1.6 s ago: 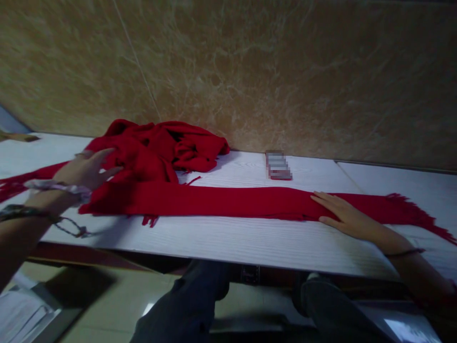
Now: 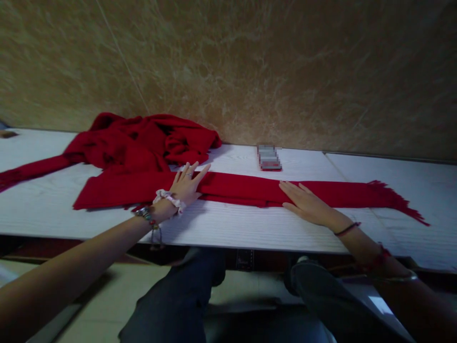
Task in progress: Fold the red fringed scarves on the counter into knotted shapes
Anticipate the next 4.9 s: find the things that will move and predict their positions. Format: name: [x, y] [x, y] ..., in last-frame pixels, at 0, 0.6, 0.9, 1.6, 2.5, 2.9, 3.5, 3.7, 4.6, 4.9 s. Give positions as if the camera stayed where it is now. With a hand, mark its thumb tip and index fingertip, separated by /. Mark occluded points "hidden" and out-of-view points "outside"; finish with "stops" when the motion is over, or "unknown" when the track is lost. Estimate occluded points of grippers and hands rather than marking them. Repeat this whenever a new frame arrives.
long folded red fringed scarf: [238, 190] [235, 193] [228, 192] [228, 194] [229, 194] [231, 195] [234, 195] [229, 195] [234, 196] [234, 195]
left hand: [198, 192]/[208, 168] [199, 200]/[210, 187] [121, 182]/[121, 168] [103, 171]/[126, 161] [109, 184]/[106, 182] unknown
right hand: [282, 206]/[276, 188] [267, 208]/[258, 191] [250, 203]/[243, 183] [242, 207]/[234, 193] [243, 206]/[236, 194] [245, 206]/[237, 194] [245, 205]/[237, 194] [254, 201]/[239, 194] [277, 202]/[257, 196] [281, 198]/[261, 190]

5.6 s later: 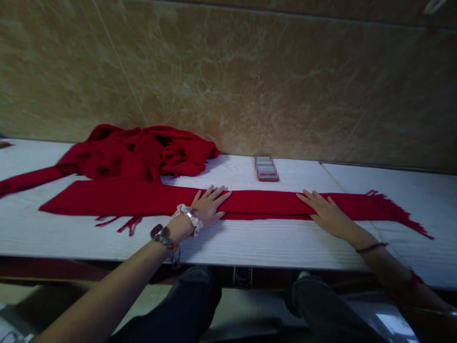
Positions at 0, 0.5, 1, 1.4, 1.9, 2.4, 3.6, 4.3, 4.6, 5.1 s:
left hand: [220, 212]/[229, 194] [229, 209]/[242, 200] [230, 216]/[243, 205] [229, 219]/[241, 208] [257, 215]/[261, 201] [267, 216]/[269, 206] [293, 217]/[296, 205] [293, 220]/[296, 206] unknown
right hand: [313, 212]/[297, 195] [323, 209]/[303, 198] [327, 215]/[303, 205] [329, 217]/[304, 208] [323, 221]/[304, 211] [321, 229]/[307, 213] [322, 208]/[314, 194] [330, 206]/[322, 194] [339, 211]/[332, 199] [321, 212]/[315, 198]

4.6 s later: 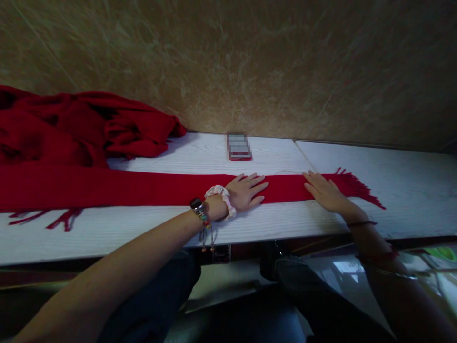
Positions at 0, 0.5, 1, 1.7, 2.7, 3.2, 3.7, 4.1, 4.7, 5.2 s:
right hand: [306, 186]/[302, 176] [290, 188]/[285, 176] [304, 194]/[294, 188] [296, 198]/[288, 194] [298, 194]/[294, 197] [299, 196]/[294, 199] [298, 197]/[295, 202] [298, 197]/[295, 201] [297, 199]/[294, 203] [295, 201]/[294, 204]

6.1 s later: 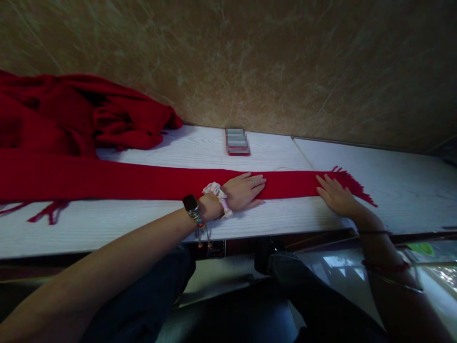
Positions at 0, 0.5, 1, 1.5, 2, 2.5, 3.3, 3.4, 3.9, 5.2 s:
left hand: [262, 202]/[264, 187] [263, 201]/[268, 187] [286, 197]/[281, 189] [286, 196]/[281, 191] [282, 196]/[291, 186] [280, 200]/[294, 198] [283, 202]/[294, 194] stops
right hand: [316, 191]/[313, 180] [293, 187]/[285, 176] [309, 192]/[299, 189] [312, 192]/[300, 188] [314, 186]/[309, 188] [312, 194]/[310, 197] [307, 189]/[301, 177] [319, 188]/[314, 178] [335, 190]/[325, 187] [349, 190]/[339, 188]

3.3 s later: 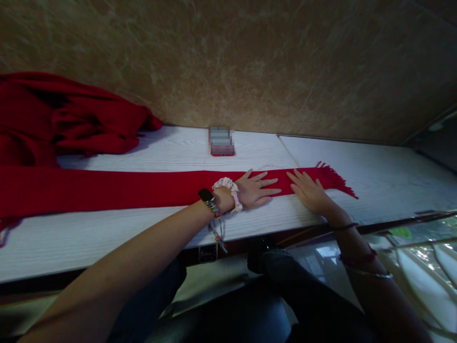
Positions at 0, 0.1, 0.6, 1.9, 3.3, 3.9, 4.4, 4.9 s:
left hand: [270, 201]/[280, 192] [270, 201]/[280, 192] [269, 201]/[278, 193] [270, 201]/[279, 192] [269, 200]/[280, 191] [269, 201]/[279, 192] [291, 190]/[291, 180] [299, 193]/[299, 185]
right hand: [293, 186]/[287, 174] [305, 184]/[300, 174] [320, 185]/[311, 182] [332, 184]/[324, 183] [321, 180]/[318, 171] [297, 178]/[291, 169] [333, 167]/[327, 164] unknown

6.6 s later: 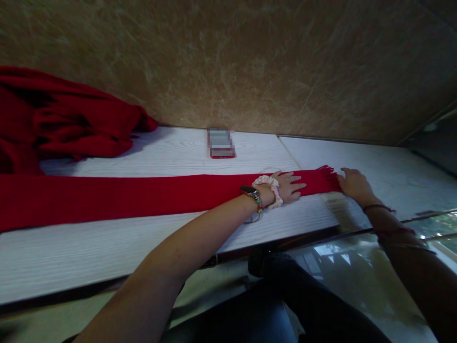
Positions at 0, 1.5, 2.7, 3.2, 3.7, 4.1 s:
left hand: [298, 195]/[303, 186] [236, 209]/[247, 195] [226, 206]/[233, 191] [228, 204]/[229, 196] [226, 202]/[228, 198] [224, 204]/[229, 200]
right hand: [335, 173]/[335, 168] [284, 186]/[279, 175] [265, 185]/[258, 172] [264, 201]/[252, 195] [265, 203]/[254, 196] [267, 199]/[254, 196]

